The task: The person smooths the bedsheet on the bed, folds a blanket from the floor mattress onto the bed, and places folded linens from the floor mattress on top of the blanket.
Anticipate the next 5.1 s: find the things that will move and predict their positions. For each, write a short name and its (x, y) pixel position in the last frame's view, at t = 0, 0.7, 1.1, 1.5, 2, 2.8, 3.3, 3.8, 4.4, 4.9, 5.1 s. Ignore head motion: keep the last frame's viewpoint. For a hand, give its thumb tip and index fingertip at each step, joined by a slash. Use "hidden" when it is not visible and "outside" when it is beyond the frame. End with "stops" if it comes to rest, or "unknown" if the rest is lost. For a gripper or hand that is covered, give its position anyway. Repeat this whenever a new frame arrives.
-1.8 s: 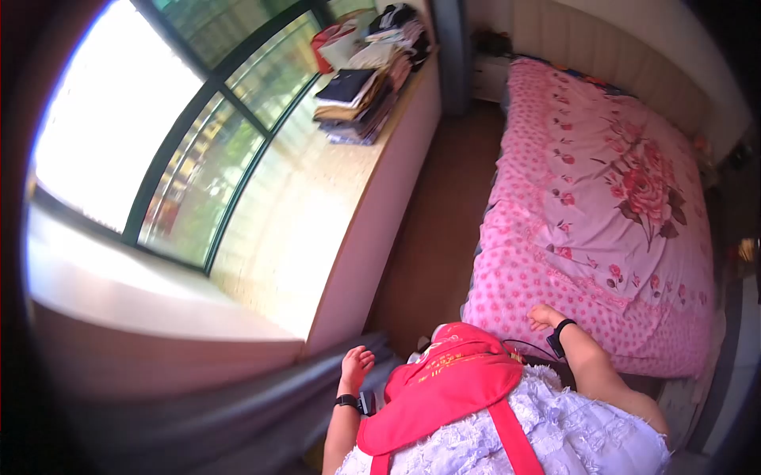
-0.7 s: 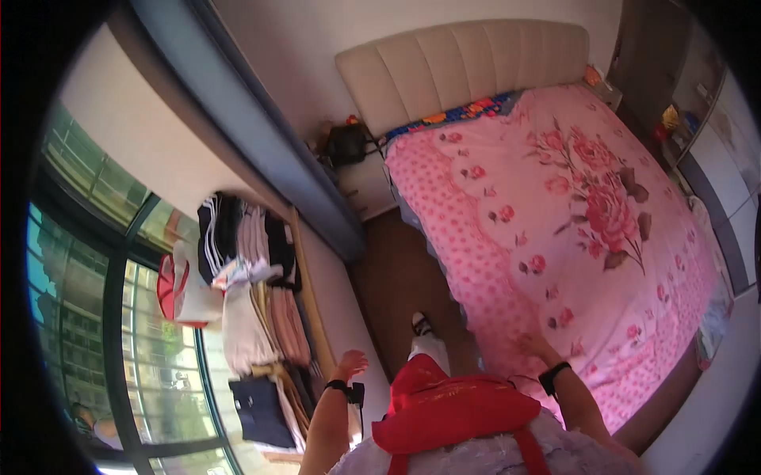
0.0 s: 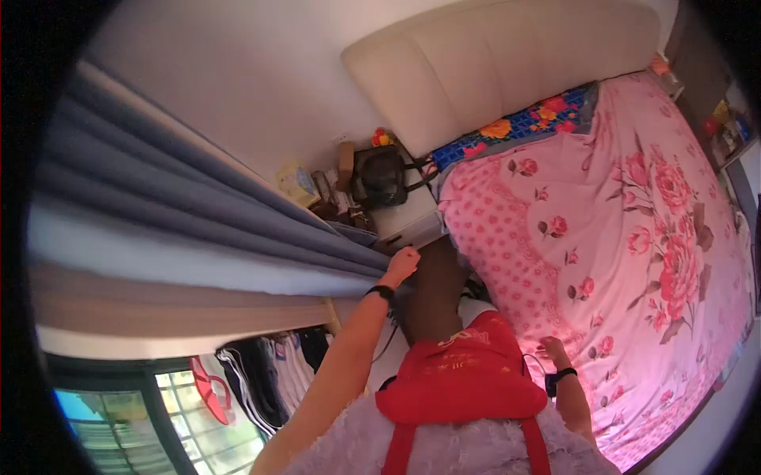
pink floral bedsheet: (606, 249) (606, 249) (606, 249) (606, 249) (606, 249) (606, 249) (627, 222) (616, 219) (614, 208) (605, 201) (601, 199)
black handbag: (382, 177) (378, 173) (364, 176) (355, 174) (356, 170) (360, 181) stops
left hand: (419, 257)/(416, 257) (399, 173)/(382, 158) (355, 172)/(348, 168) (339, 172)/(334, 176) (339, 169)/(331, 175) (472, 176)/(460, 156) (499, 171)/(488, 156) (526, 155)/(523, 148) (511, 118)/(518, 111) (514, 121)/(512, 118) (515, 124)/(521, 120)
right hand: (543, 339)/(540, 341) (506, 282)/(506, 284) (474, 231)/(473, 239) (474, 244)/(474, 248) (473, 250)/(473, 255) (475, 300)/(472, 304) (467, 195)/(484, 188) (482, 185)/(489, 189) (444, 162)/(440, 164) (431, 162)/(429, 162) (434, 167)/(434, 167)

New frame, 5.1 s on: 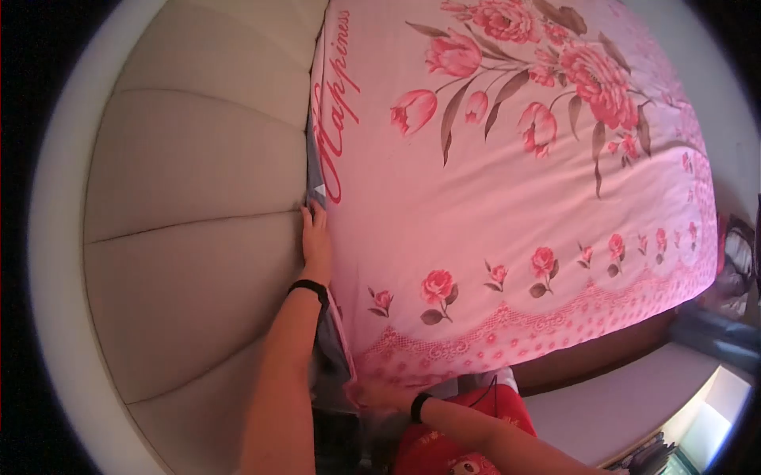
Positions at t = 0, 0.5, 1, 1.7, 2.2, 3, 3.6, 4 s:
pink floral bedsheet: (505, 160) (515, 166) (541, 137) (511, 173) (479, 241) (484, 246) (485, 255) (481, 252)
left hand: (320, 235)/(317, 217) (326, 230)/(322, 215) (324, 224)/(322, 194) (322, 218)/(321, 198) (330, 263)/(329, 244) (339, 331)/(335, 310) (377, 377)/(371, 359) (369, 353)/(361, 343)
right hand: (354, 400)/(353, 400) (359, 393)/(356, 393) (372, 375)/(368, 370) (372, 390)/(370, 383) (366, 379)/(361, 359) (400, 395)/(381, 379) (431, 392)/(417, 373) (431, 362)/(432, 356)

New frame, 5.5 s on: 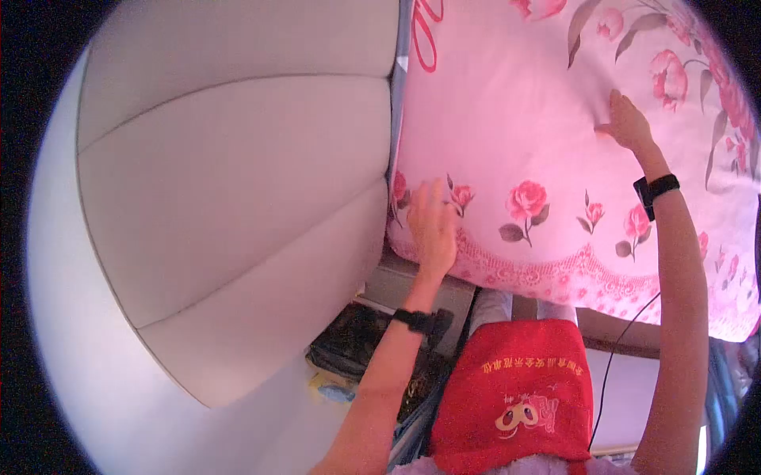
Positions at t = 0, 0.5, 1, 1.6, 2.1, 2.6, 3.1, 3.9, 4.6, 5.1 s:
pink floral bedsheet: (577, 125) (597, 89) (624, 54) (636, 4) (627, 1) (632, 10) outside outside hidden hidden
left hand: (449, 205)/(430, 183) (414, 113)/(398, 114) (431, 33)/(404, 27) outside outside outside outside outside unknown
right hand: (600, 130)/(611, 98) (597, 132)/(605, 91) (599, 129)/(608, 94) (596, 124)/(608, 93) (606, 116)/(612, 92) (610, 112)/(616, 93) outside outside stops

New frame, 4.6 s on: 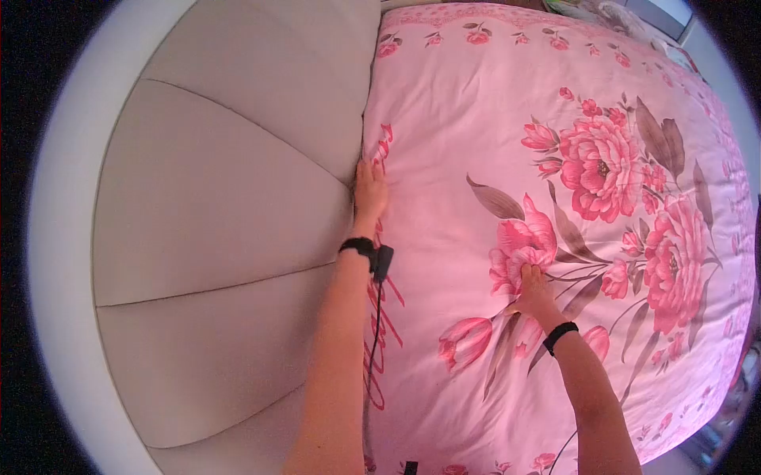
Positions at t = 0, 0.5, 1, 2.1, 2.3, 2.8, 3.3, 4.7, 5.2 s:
pink floral bedsheet: (559, 243) (556, 234) (552, 247) (524, 408) (537, 413) (507, 418) (504, 441) (600, 412) (655, 393)
left hand: (381, 164)/(370, 154) (380, 168)/(360, 167) (376, 284)/(357, 276) outside/(388, 471) outside (380, 472)/(369, 463) outside/(376, 472) outside (613, 441)/(610, 426)
right hand: (511, 312)/(526, 269) (510, 312)/(525, 269) (510, 313)/(527, 266) outside outside (390, 448)/(388, 437) outside outside outside

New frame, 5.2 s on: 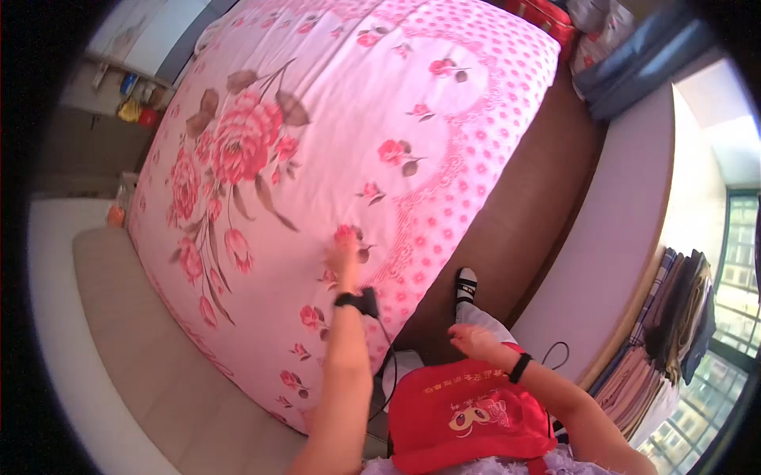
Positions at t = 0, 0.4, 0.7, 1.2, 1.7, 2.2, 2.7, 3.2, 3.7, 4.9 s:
pink floral bedsheet: (303, 184) (321, 141) (342, 120) (334, 101) (341, 91) (364, 69) (328, 91) (312, 114) (311, 100) (275, 68)
left hand: (355, 241)/(338, 239) (392, 212)/(379, 214) (400, 139)/(384, 138) (415, 50)/(395, 53) (561, 71)/(550, 67) (567, 30)/(554, 22) (545, 31)/(530, 28) (496, 16)/(478, 25) outside outside
right hand: (454, 341)/(454, 333) (540, 274)/(541, 268) (543, 257)/(542, 256) (578, 130)/(575, 126) (590, 84)/(584, 83) (599, 54)/(595, 54) (567, 5)/(563, 5) outside outside outside

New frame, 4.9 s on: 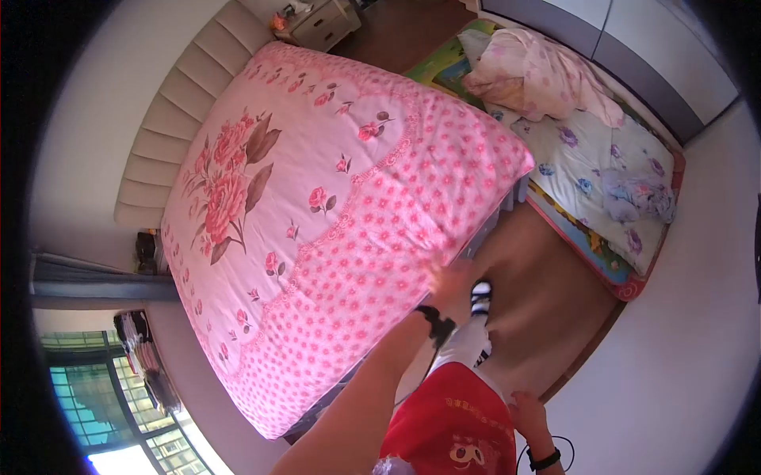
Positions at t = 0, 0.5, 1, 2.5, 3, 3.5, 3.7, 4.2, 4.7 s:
pink floral bedsheet: (309, 208) (335, 163) (365, 90) (298, 207) stops
left hand: (462, 269)/(446, 255) (359, 178)/(345, 185) (519, 126)/(509, 117) (427, 170)/(431, 178) (441, 189)/(443, 198) (451, 102)/(452, 109) (461, 57)/(461, 67) (428, 95)/(430, 104) (446, 104)/(413, 110)
right hand: (513, 403)/(515, 395) (554, 284)/(553, 280) (569, 203)/(567, 199) (599, 93)/(595, 90) (591, 69)/(586, 66) (614, 78)/(613, 79) (615, 71)/(615, 73) (571, 52)/(571, 49) (511, 46)/(531, 39)

